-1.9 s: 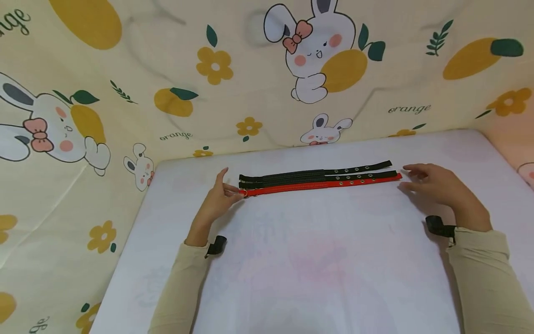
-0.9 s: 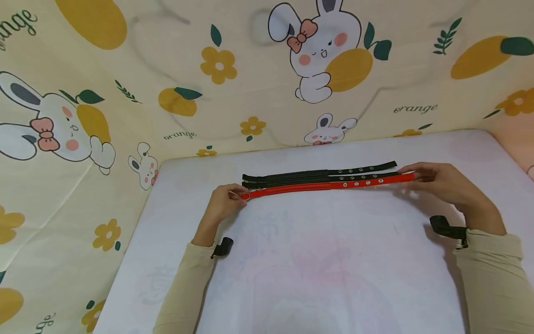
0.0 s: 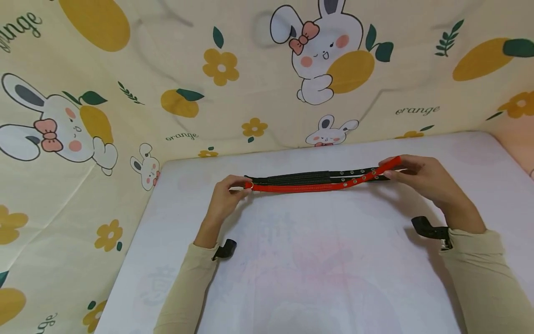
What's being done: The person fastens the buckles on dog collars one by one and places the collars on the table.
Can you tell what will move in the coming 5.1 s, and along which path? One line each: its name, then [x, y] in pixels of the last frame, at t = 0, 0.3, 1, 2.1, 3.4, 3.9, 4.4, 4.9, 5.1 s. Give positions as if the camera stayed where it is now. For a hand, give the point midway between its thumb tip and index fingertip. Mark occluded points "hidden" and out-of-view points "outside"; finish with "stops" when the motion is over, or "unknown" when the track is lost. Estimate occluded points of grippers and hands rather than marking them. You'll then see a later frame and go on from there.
red dog collar: [319, 187] [316, 188] [313, 197] [311, 197] [310, 192] stops
left hand: [256, 186] [258, 181] [274, 174] [290, 174] [293, 176] [295, 176] [297, 179] [296, 174] [289, 169]
right hand: [388, 170] [374, 165] [354, 164] [321, 175] [313, 180] [309, 181] [308, 182] [308, 180] [315, 177]

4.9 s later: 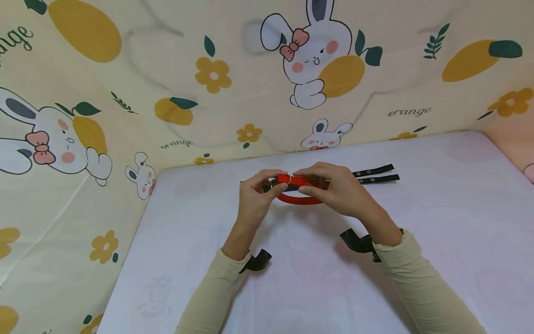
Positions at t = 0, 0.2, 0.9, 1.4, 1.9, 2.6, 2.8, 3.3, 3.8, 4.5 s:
red dog collar: [301, 199] [301, 196] [305, 193] [307, 196] [305, 196] [304, 199] [304, 200] [303, 199] [299, 205] [293, 207]
right hand: [303, 184] [310, 181] [316, 176] [315, 175] [312, 179] [308, 181] [307, 182] [312, 181] [304, 184] [307, 182]

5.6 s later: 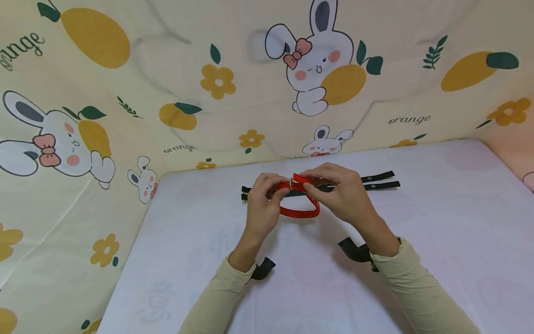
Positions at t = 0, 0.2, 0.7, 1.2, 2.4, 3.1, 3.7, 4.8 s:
red dog collar: [299, 212] [298, 215] [302, 212] [307, 207] [308, 204] [309, 203] [305, 202] [304, 207]
left hand: [296, 186] [295, 186] [296, 182] [292, 180] [288, 179] [288, 179] [283, 177] [297, 188]
right hand: [307, 181] [308, 184] [302, 184] [303, 186] [307, 182] [309, 184] [310, 184] [306, 192]

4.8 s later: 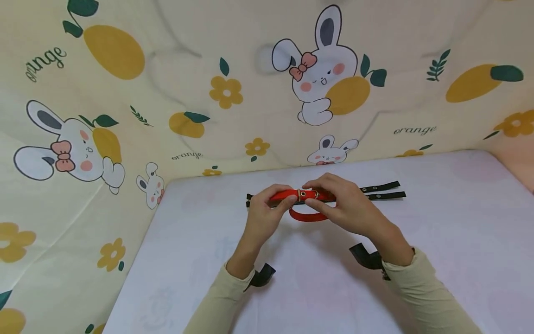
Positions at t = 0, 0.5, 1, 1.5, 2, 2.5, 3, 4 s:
left hand: [301, 195] [296, 191] [291, 188] [296, 188] [298, 189] [297, 188] [287, 184] [299, 193]
right hand: [310, 199] [313, 197] [315, 196] [316, 186] [313, 186] [312, 185] [315, 186] [309, 189]

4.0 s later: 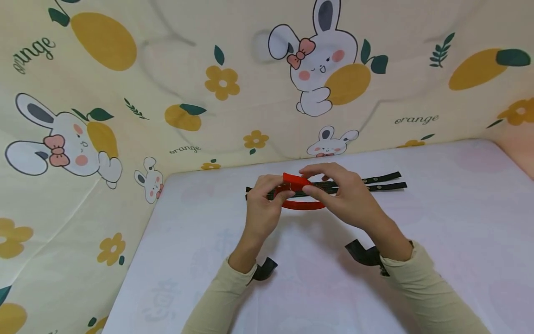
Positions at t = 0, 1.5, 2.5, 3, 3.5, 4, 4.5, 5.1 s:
red dog collar: [303, 204] [295, 212] [301, 204] [306, 210] [301, 212] [294, 211] [276, 218] [264, 232]
left hand: [299, 185] [300, 187] [284, 176] [288, 177] [281, 176] [279, 194] [263, 201] [254, 221]
right hand: [308, 182] [312, 193] [315, 180] [322, 173] [321, 189] [314, 190] [294, 203] [281, 224]

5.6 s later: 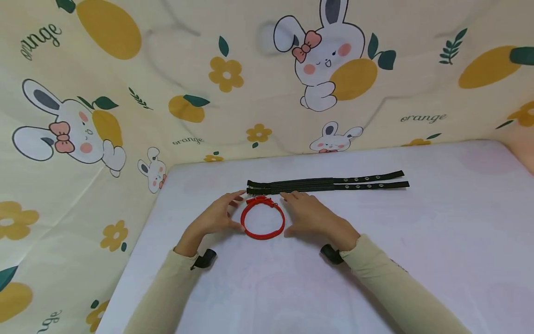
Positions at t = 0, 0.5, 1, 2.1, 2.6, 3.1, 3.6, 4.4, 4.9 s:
black dog collar: [325, 187] [325, 187] [328, 184] [325, 184] [320, 184] [297, 187] [311, 191] [331, 197] [329, 191]
left hand: [251, 208] [254, 192] [255, 193] [257, 192] [255, 185] [254, 160] [287, 160] [314, 176] [311, 174]
right hand: [287, 214] [348, 180] [400, 176] [387, 183] [380, 177] [371, 157] [341, 169] [323, 181] [331, 176]

